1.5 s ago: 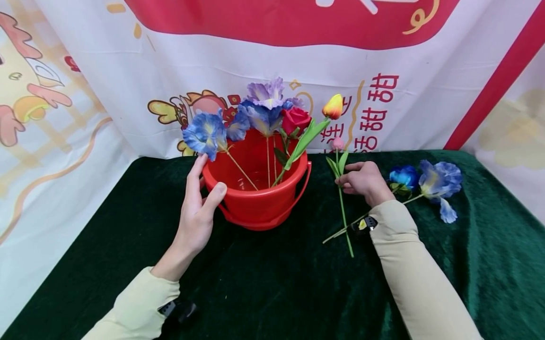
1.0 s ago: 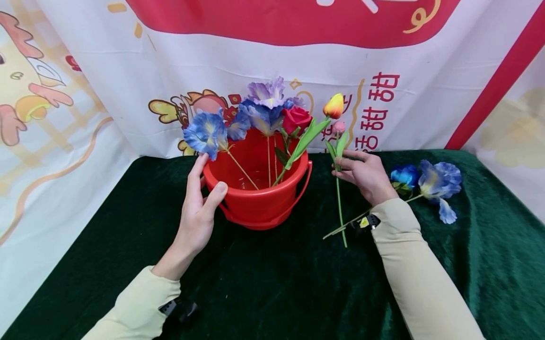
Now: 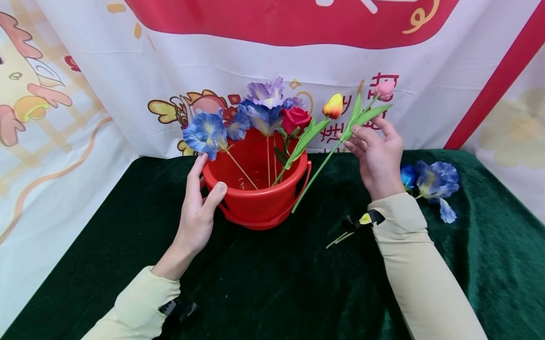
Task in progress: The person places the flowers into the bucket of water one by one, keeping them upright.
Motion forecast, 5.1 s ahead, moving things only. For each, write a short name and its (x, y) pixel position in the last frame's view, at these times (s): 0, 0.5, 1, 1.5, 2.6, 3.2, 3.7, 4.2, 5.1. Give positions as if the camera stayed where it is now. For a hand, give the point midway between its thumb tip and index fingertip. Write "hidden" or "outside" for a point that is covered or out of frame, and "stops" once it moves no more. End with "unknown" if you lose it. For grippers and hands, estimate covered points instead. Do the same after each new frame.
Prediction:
pink tulip: (347, 134) (352, 126) (337, 117) (304, 128) (305, 150) (298, 150) stops
dark blue rose: (406, 182) (406, 182) (406, 182) (406, 182) (406, 182) (406, 182) (406, 182) (384, 186) (362, 172)
right hand: (354, 118) (362, 114) (337, 111) (297, 133) (323, 134) (373, 139) (393, 186) (386, 175) (366, 151)

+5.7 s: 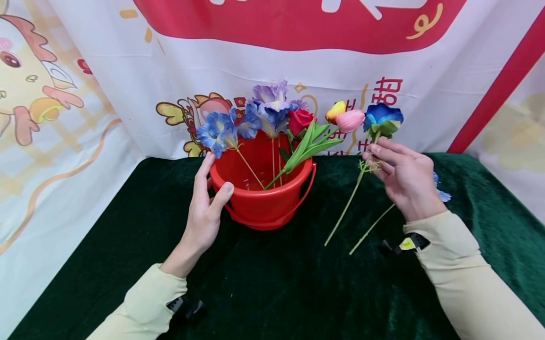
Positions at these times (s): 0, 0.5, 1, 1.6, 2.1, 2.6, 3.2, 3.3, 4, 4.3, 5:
dark blue rose: (366, 162) (383, 126) (370, 119) (316, 140) (322, 139) (321, 139) (310, 151) (311, 152) stops
right hand: (371, 140) (392, 113) (369, 109) (316, 132) (316, 137) (315, 138) (304, 153) (307, 154) (390, 158) (409, 163) (403, 191)

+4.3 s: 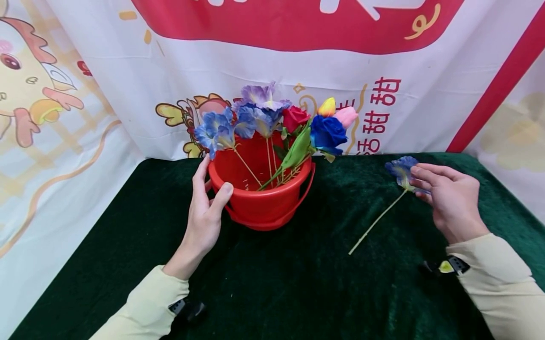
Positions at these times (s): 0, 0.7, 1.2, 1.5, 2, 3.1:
pale blue iris: (399, 198) (399, 198) (394, 195) (391, 182) (390, 159) (370, 131)
right hand: (408, 163) (401, 190) (388, 189) (388, 172) (395, 149) (368, 128)

